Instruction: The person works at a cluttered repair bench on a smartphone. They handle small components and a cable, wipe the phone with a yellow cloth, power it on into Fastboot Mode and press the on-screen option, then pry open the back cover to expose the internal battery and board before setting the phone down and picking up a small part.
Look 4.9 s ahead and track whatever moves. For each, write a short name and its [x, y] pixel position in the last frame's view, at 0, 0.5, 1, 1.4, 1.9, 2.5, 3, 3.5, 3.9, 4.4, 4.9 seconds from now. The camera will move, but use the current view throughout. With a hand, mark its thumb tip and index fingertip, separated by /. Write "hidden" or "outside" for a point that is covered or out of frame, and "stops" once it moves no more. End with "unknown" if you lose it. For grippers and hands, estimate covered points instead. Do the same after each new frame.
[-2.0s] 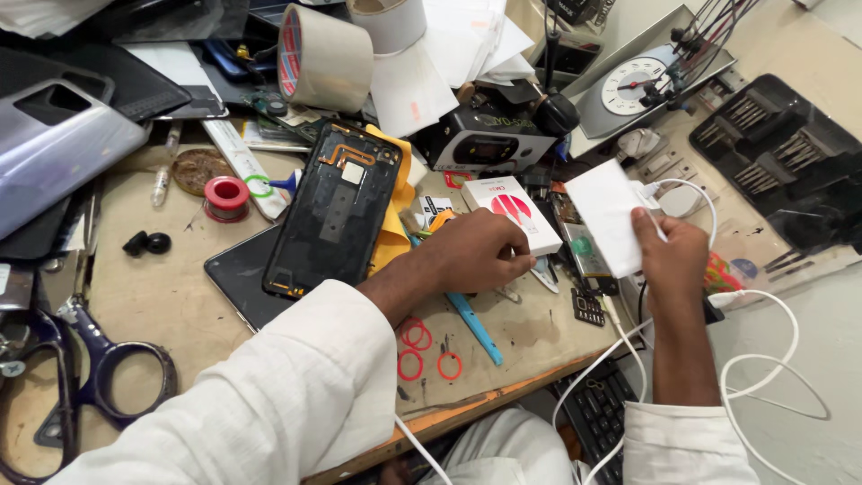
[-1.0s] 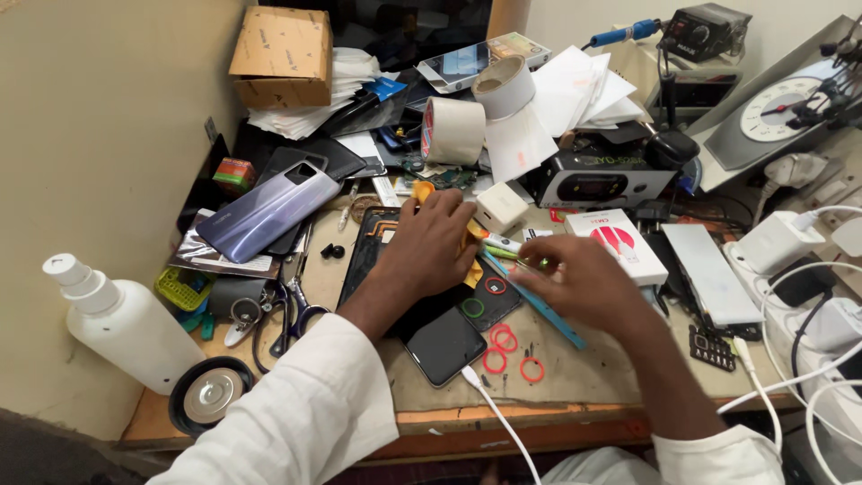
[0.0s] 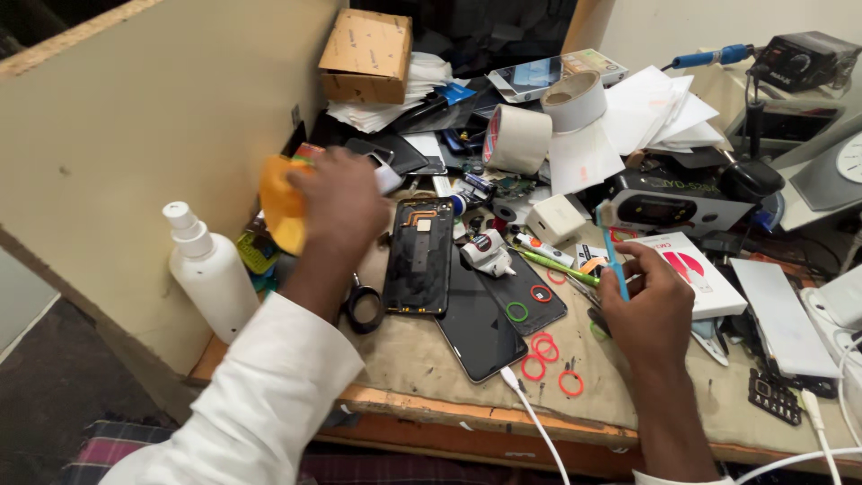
yellow cloth: [283, 202] [315, 222] stops
blue toothbrush: [616, 267] [602, 263] [594, 281] [601, 282] hidden hidden hidden hidden [614, 302] stops
white glue bottle: [486, 253] [498, 246] [366, 175] [358, 202] stops
black phone back cover with orange flex: [419, 257] [419, 257] [419, 257] [419, 257] [386, 239] [401, 241] [399, 249] stops
black earbud: hidden hidden hidden hidden hidden [469, 251] hidden hidden hidden hidden [488, 254]
small black and yellow earbud part: hidden hidden hidden hidden hidden [497, 267] [501, 269] [519, 267] [521, 265] [516, 258] [516, 250]
left hand: [381, 205]/[355, 172] [485, 248]/[472, 233] [366, 197]/[327, 168] [474, 279]/[455, 242] [482, 308]/[481, 295] [463, 304]/[468, 304] [468, 276]/[473, 253] [470, 281]/[479, 262] [500, 292]/[489, 270] [502, 274]/[496, 264] [504, 262]/[494, 259]
right hand: [610, 273]/[619, 247] [598, 275]/[607, 244] [584, 281]/[585, 267] [595, 285]/[593, 271] [510, 250]/[485, 231] [515, 260]/[499, 260] [506, 281]/[510, 268] [529, 280]/[512, 264] [532, 280]/[515, 262] [523, 266]/[510, 253] [525, 254]/[512, 247]

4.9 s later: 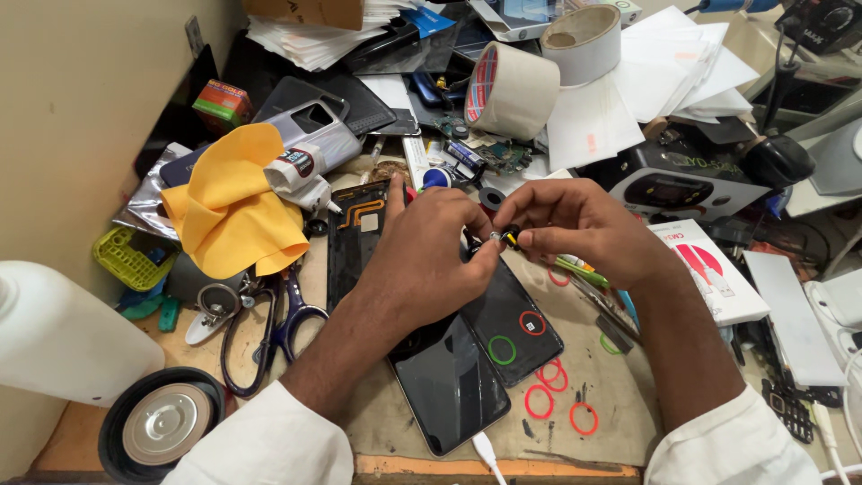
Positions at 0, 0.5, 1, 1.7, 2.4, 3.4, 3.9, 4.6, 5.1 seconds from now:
black earbud: [471, 240] [477, 249] [474, 257] [471, 263] [472, 277] [476, 277] [477, 277] [480, 263] [475, 253]
small black and yellow earbud part: [509, 237] [530, 245] hidden hidden hidden hidden hidden hidden hidden
left hand: [492, 250]/[479, 246] [470, 258]/[474, 245] [449, 264]/[466, 243] [448, 272]/[468, 259] [463, 290]/[474, 277] [473, 290]/[468, 279] [476, 291]/[472, 278] [479, 278]/[478, 255] [475, 266]/[478, 242]
right hand: [520, 242]/[503, 233] [542, 259]/[521, 248] [509, 272]/[492, 245] [496, 278]/[499, 266] [510, 289]/[493, 272] [502, 292]/[492, 277] [500, 285]/[492, 278] [500, 271]/[507, 268] [511, 270]/[496, 234]

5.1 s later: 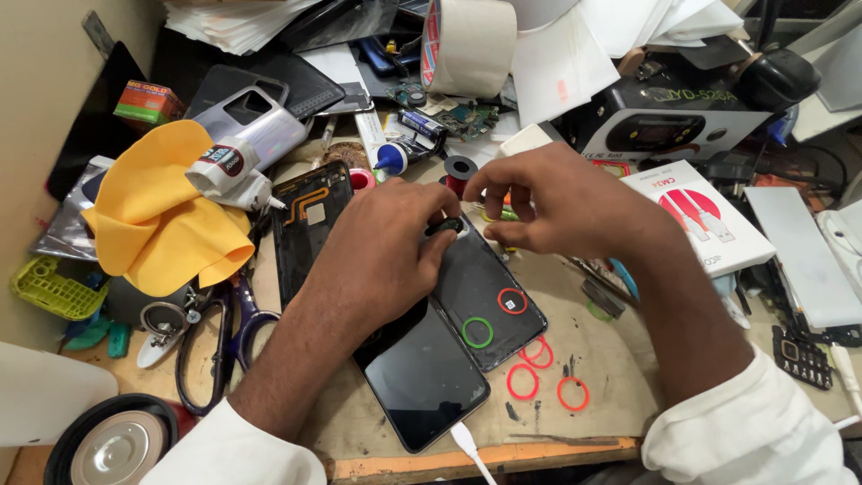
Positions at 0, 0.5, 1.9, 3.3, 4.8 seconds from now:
black earbud: [448, 226] [468, 202] [475, 192] [462, 246] [466, 252]
left hand: [451, 241]/[449, 214] [464, 212]/[464, 189] [467, 201]/[474, 173] [456, 265]/[461, 245] [458, 269]/[468, 247]
right hand: [492, 239]/[472, 202] [493, 216]/[477, 199] [501, 200]/[483, 188] [495, 258]/[484, 247] [495, 260]/[489, 243]

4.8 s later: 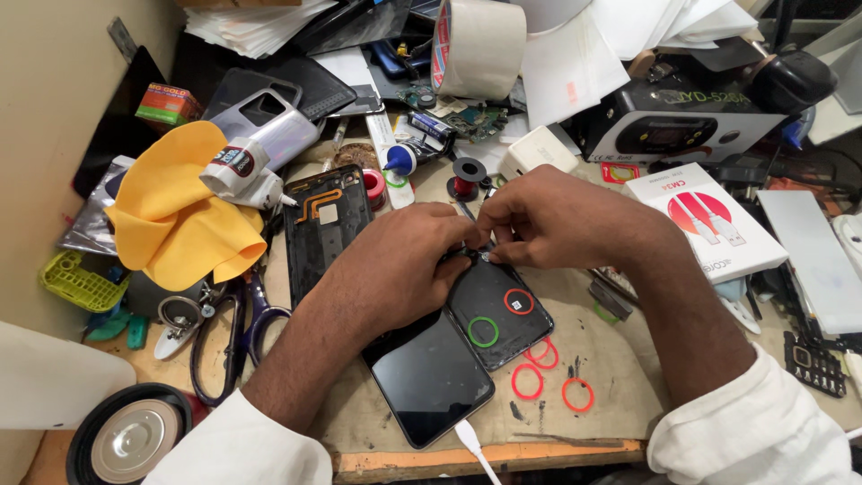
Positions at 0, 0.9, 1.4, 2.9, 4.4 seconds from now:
left hand: [464, 270]/[474, 249] [463, 269]/[472, 250] [459, 272]/[467, 251] [457, 272]/[464, 263] [455, 269]/[461, 249]
right hand: [501, 262]/[495, 244] [499, 261]/[489, 248] [509, 243]/[482, 232] outside [780, 347]/[770, 328]

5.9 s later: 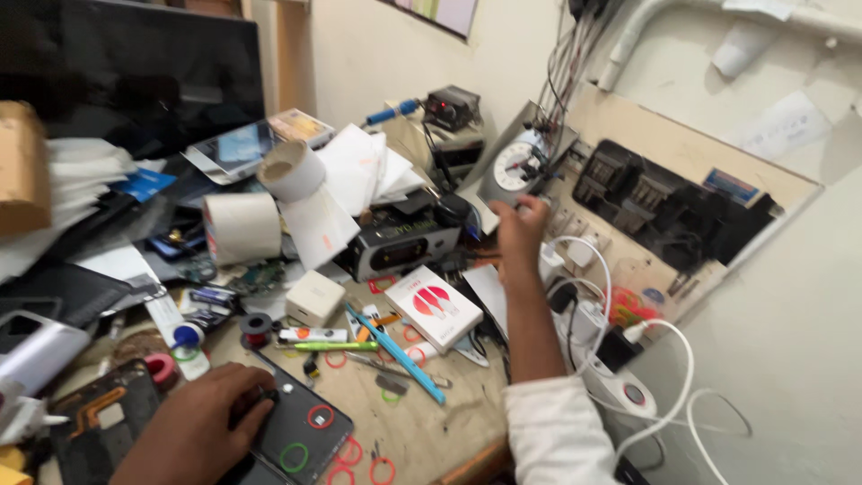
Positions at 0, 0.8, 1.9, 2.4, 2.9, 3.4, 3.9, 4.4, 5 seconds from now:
flat white sleeve: [486, 294] [486, 294] [486, 294] [497, 303] [496, 298] [493, 302] [396, 317] [399, 340] [371, 341]
black smartphone with exposed battery: hidden [498, 316] [498, 316] [498, 316] [498, 316] [498, 316] [498, 316] [498, 316] [527, 304]
left hand: [270, 410]/[270, 384] [257, 413]/[257, 390] [264, 412]/[265, 382] [274, 409]/[261, 382] [275, 409]/[260, 385] [272, 408]/[265, 391] [275, 407]/[260, 392] [273, 406]/[259, 391] [285, 399]/[271, 381]
right hand: [491, 193]/[516, 184] [391, 423]/[390, 421] [403, 417]/[402, 414] [502, 325]/[513, 309] [492, 323]/[508, 304] [507, 321]/[512, 305] [420, 349]/[412, 322] [457, 329]/[452, 311] [516, 305]/[521, 283]

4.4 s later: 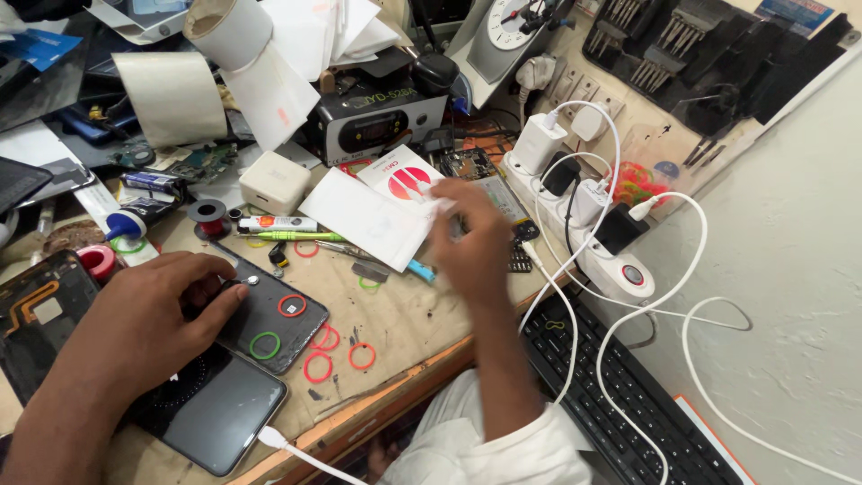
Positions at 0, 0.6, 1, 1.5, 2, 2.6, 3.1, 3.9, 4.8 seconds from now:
flat white sleeve: [370, 218] [329, 214] stops
black smartphone with exposed battery: [488, 189] [519, 182] [505, 155] [430, 177] [430, 179] [429, 181] [415, 186] [413, 189] [399, 198]
left hand: [245, 295]/[229, 281] [256, 286]/[240, 270] [255, 285]/[240, 271] [244, 267]/[232, 257] [234, 270]/[225, 259] [119, 108]/[99, 84] [434, 234]/[401, 148] [429, 233]/[401, 151] [443, 263]/[386, 141]
right hand: [440, 211]/[434, 191] [507, 186]/[514, 164] [558, 163]/[510, 139] [489, 187]/[438, 157] [486, 185]/[438, 155] [483, 184]/[427, 158] [463, 198]/[439, 166] [470, 206]/[438, 163] [443, 228]/[437, 187]

